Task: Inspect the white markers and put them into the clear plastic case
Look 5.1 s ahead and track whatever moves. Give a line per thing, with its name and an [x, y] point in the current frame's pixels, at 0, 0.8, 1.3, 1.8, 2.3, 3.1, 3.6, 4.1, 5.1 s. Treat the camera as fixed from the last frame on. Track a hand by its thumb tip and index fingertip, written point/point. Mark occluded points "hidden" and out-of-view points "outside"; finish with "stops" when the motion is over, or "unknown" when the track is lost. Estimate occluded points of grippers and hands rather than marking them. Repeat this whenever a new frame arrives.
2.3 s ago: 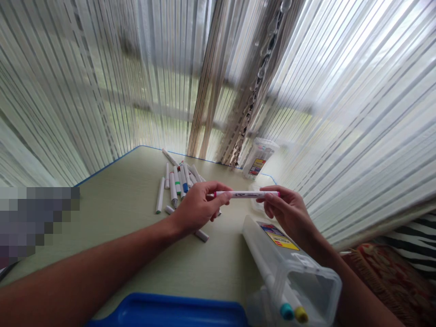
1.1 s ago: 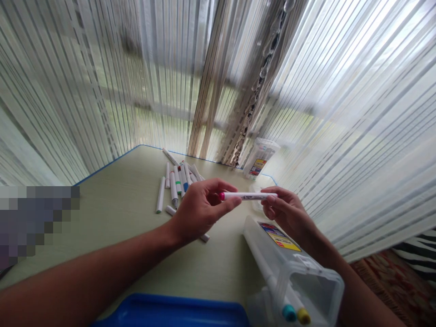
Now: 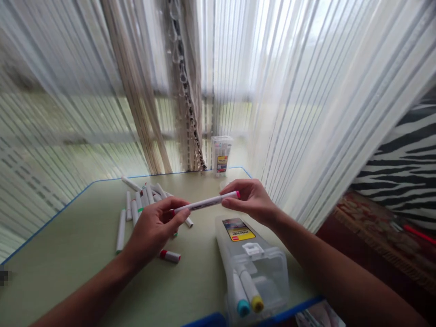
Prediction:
white marker with magenta ends: [206, 203] [207, 204] [200, 205] [208, 209] [206, 208] [207, 199] [266, 185] [263, 213] [255, 295]
left hand: [193, 211]/[190, 209] [195, 210]/[189, 206] [189, 211]/[185, 206] [190, 221]/[191, 214] [189, 219]/[189, 215] [185, 202]/[187, 216] [172, 204]/[189, 212] [199, 248]/[209, 228] [201, 260]/[219, 241]
right hand: [222, 206]/[222, 198] [226, 216]/[222, 204] [218, 208]/[217, 204] [221, 210]/[220, 205] [219, 209]/[219, 202] [224, 202]/[220, 192] [307, 186]/[296, 177] unknown

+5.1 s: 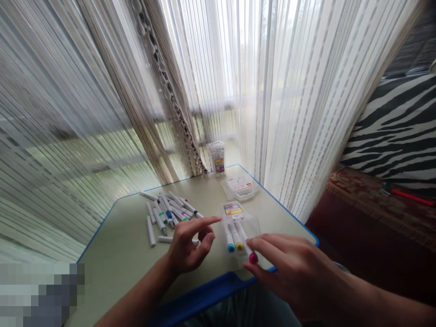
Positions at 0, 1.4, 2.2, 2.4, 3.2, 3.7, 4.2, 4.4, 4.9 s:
white marker with magenta ends: [248, 248] [244, 238] [242, 234] [241, 239] stops
white marker with pale pink ends: [148, 195] [148, 195] [148, 195] [148, 195] [148, 195] [152, 189] [157, 183] [160, 180] [207, 194]
left hand: [212, 235]/[222, 222] [218, 238]/[227, 215] [213, 231]/[220, 214] [204, 219]/[209, 210] [176, 203]/[181, 202] unknown
right hand: [251, 260]/[247, 256] [256, 259]/[241, 243] [260, 267]/[240, 249] [267, 275]/[250, 255] [212, 185]/[215, 192] [218, 187]/[221, 193] [221, 182]/[225, 189] [219, 180]/[225, 188] [213, 185]/[214, 187]

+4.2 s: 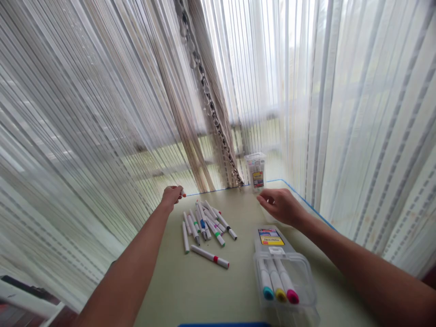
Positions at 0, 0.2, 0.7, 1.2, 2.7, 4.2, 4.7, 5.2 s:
white marker with pale pink ends: [196, 190] [198, 188] [239, 211] [231, 210] [235, 210] [232, 214] stops
right hand: [259, 198]/[264, 207] [258, 196]/[264, 206] [251, 202]/[251, 204] [253, 204]/[251, 198] [253, 206]/[250, 203] stops

